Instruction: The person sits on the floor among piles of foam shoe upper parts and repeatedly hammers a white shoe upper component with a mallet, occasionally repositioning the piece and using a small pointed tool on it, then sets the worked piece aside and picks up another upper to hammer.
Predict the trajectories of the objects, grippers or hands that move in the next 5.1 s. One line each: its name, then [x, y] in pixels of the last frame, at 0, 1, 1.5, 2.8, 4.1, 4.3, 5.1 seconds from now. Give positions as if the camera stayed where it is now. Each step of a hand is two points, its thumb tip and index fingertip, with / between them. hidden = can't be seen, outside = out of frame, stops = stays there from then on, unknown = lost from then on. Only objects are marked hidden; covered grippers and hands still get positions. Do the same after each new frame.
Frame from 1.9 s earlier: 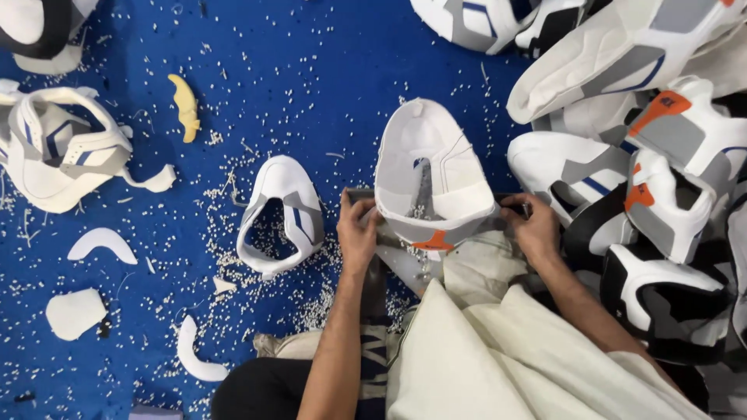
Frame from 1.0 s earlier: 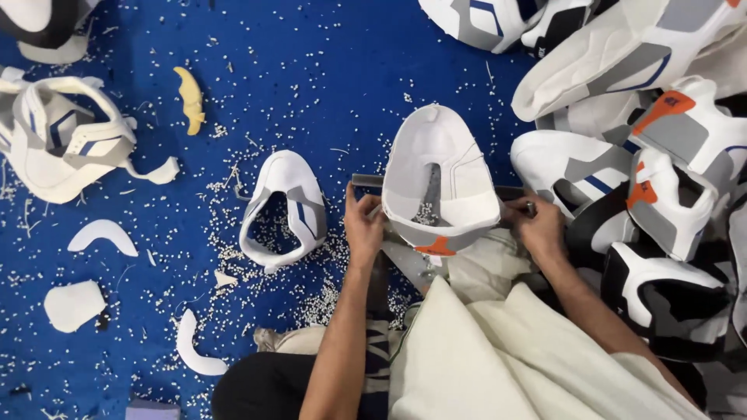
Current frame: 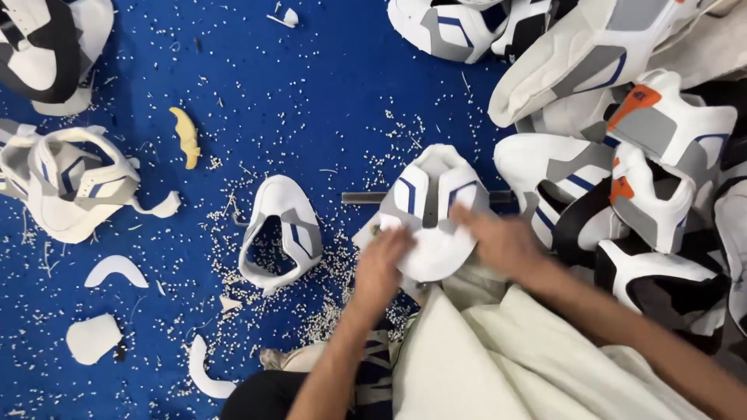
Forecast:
flat metal bar mallet with wrapped handle: [375, 344] [376, 322] [369, 283] [403, 246] [400, 335] [427, 245] [388, 259]
small metal hole punch: [470, 182] [448, 201] [432, 210] [446, 174] [451, 184] [452, 192] [460, 161]
left hand: [400, 254]/[413, 235] [397, 354]/[353, 317] [384, 355]/[347, 300] [421, 300]/[397, 292] [424, 296]/[405, 288] [426, 296]/[404, 284] [407, 306]/[386, 297]
right hand: [468, 235]/[449, 207] [440, 210]/[439, 210] [429, 217]/[424, 217] [438, 179]/[433, 184] [441, 183]/[435, 182] [446, 195]/[439, 188] [456, 154]/[453, 155]

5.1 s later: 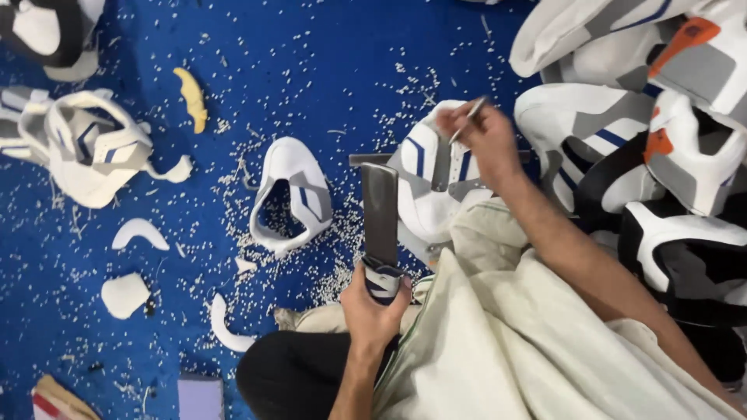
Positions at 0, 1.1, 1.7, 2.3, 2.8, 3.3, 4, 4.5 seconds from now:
white shoe upper with grey panels and blue stripes: [444, 171] [444, 171] [444, 171] [444, 171] [444, 171] [444, 171] [433, 176] [67, 90]
white shoe upper with grey panels and blue stripes: [291, 195] [291, 195] [291, 195] [291, 195] [291, 195] [291, 195] [291, 195] [286, 211]
flat metal bar mallet with wrapped handle: [381, 233] [266, 326] [322, 289] [362, 314] [364, 333] [340, 370] [375, 315] [375, 315]
small metal hole punch: [466, 121] [420, 161] [420, 149] [423, 152] [428, 136] [426, 121] [510, 138] [485, 157]
left hand: [407, 278]/[386, 270] [382, 316]/[347, 302] [399, 299]/[341, 283] [413, 256]/[386, 246] [407, 272]/[386, 261] [403, 305]/[363, 288] [402, 205]/[376, 199] [323, 253]/[290, 237]
right hand: [461, 114]/[458, 116] [416, 159]/[412, 160] [414, 150]/[410, 154] [420, 151]/[412, 152] [422, 137]/[415, 139] [422, 124]/[421, 128] [499, 150]/[490, 134] [479, 142]/[466, 142]

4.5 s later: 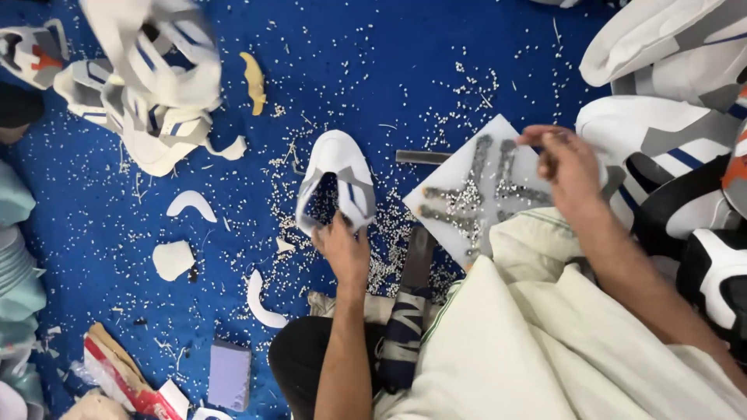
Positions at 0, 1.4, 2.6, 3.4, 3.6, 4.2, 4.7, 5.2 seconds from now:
white shoe upper with grey panels and blue stripes: [158, 47] [296, 6] stops
white shoe upper with grey panels and blue stripes: [336, 187] [493, 154] [503, 156] stops
flat metal bar mallet with wrapped handle: [409, 301] [409, 301] [367, 355] [389, 350] [467, 210] [456, 197] stops
small metal hole punch: [549, 157] hidden [495, 172] [504, 155] [508, 152] [519, 142] [522, 124] [538, 113]
left hand: [365, 233]/[335, 213] [465, 214]/[488, 198] [453, 322]/[405, 279] [466, 306]/[437, 283] [468, 260]/[448, 246] [472, 252]/[449, 239] [475, 250]/[453, 238] [478, 250]/[456, 237]
right hand: [545, 140]/[530, 138] [528, 208]/[498, 180] [488, 179]/[477, 169] [499, 160]/[496, 163] [502, 181]/[492, 174] [511, 136]/[504, 138] [515, 122]/[506, 122] [526, 113]/[521, 119]

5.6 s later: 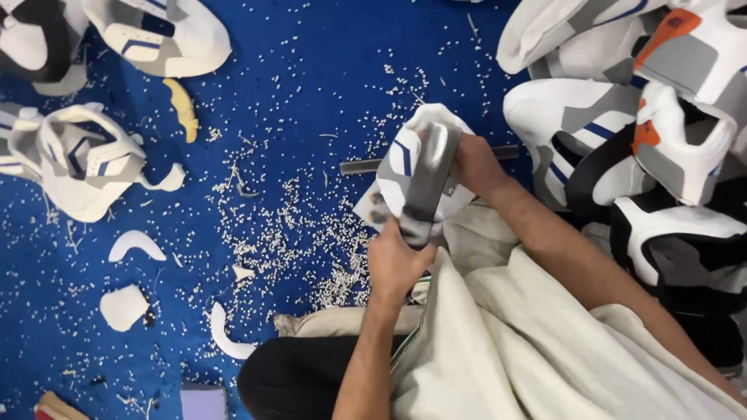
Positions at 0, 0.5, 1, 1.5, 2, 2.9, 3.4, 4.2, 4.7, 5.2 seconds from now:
white shoe upper with grey panels and blue stripes: [425, 161] [425, 161] [425, 161] [425, 161] [425, 161] [425, 161] [425, 161] [425, 161] [36, 100] hidden
white shoe upper with grey panels and blue stripes: [572, 20] [572, 20] [572, 20] [572, 20] [572, 20] [572, 20] [572, 20] [572, 20] outside [375, 188]
flat metal bar mallet with wrapped handle: [427, 184] [336, 253] [391, 223] [326, 391] [290, 318] [375, 212] [369, 208] [368, 296] stops
small metal hole punch: [441, 134] [416, 156] [415, 166] [416, 155] [415, 143] [428, 113] [423, 109] [494, 116] [468, 163] [431, 231]
left hand: [432, 244]/[406, 218] [392, 301]/[368, 296] [410, 268]/[391, 261] [388, 334]/[340, 319] [400, 286]/[364, 276] [410, 261]/[387, 254] [404, 255]/[385, 246] [368, 239]/[339, 223] [283, 215]/[292, 215] [336, 208]/[337, 195]
right hand: [440, 145]/[431, 135] [411, 160]/[407, 160] [411, 175]/[407, 167] [411, 157]/[408, 160] [409, 140]/[405, 143] [422, 108]/[419, 112] [418, 106]/[414, 113] [484, 128]/[471, 111] [574, 41]/outside [427, 218]/[425, 206]

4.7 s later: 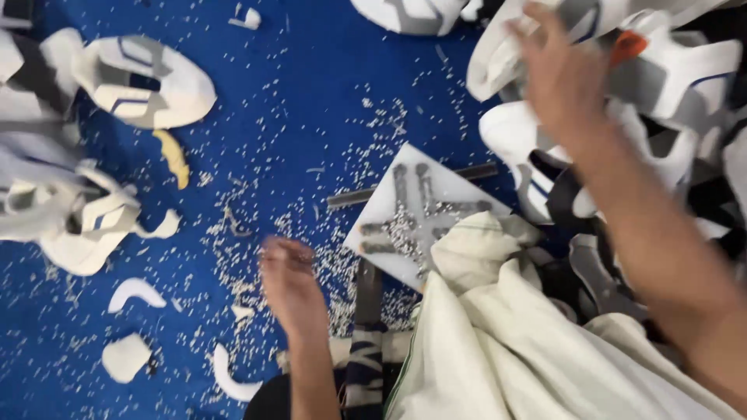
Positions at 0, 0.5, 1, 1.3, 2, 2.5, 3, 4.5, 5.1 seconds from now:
white shoe upper with grey panels and blue stripes: [549, 35] [360, 225] [405, 162] [409, 189] stops
flat metal bar mallet with wrapped handle: [365, 333] [365, 333] [365, 333] [365, 333] [363, 308] [303, 290] [354, 265] [352, 325] [394, 250]
small metal hole punch: [455, 186] [421, 258] [422, 233] [422, 220] [423, 196] [422, 198] [433, 165] [428, 167] [427, 184]
left hand: [277, 252]/[287, 251] [329, 241]/[330, 227] [389, 192]/[396, 168] [398, 247]/[425, 225] [391, 349]/[351, 317] [384, 366]/[329, 320] [409, 303]/[388, 295] [413, 296]/[385, 285] [426, 278]/[397, 255]
right hand: [543, 67]/[510, 32] [416, 246]/[413, 234] [441, 150]/[428, 143] [462, 216]/[436, 199] [418, 200]/[415, 202] [420, 206]/[405, 200] [428, 166]/[426, 171] [421, 170]/[415, 170] [423, 182]/[415, 173]

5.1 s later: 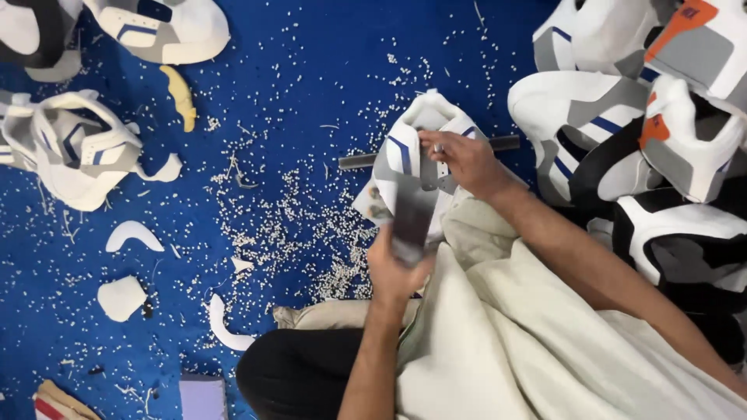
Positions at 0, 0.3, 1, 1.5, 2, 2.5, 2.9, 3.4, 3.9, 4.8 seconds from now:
flat metal bar mallet with wrapped handle: [412, 219] [367, 196] [352, 231] [378, 299] [263, 347] [365, 215] [395, 199] [394, 197] [395, 186] [369, 282]
small metal hole punch: [439, 150] [448, 101] [409, 160] [408, 169] [410, 148] [416, 135] hidden hidden hidden [487, 93]
left hand: [433, 250]/[403, 224] [421, 262]/[383, 239] [396, 274]/[376, 272] [396, 282]/[384, 274] [385, 322]/[332, 311] [404, 265]/[380, 260] [411, 250]/[392, 241] [410, 246]/[389, 238] [410, 240]/[389, 229] [358, 252]/[330, 237]
right hand: [434, 148]/[426, 137] [446, 94]/[438, 102] [406, 161]/[401, 157] [410, 174]/[395, 169] [405, 150]/[399, 152] [409, 144]/[402, 146] [417, 154]/[403, 150] [421, 147]/[405, 142] [412, 140]/[400, 133] [480, 106]/[468, 97]

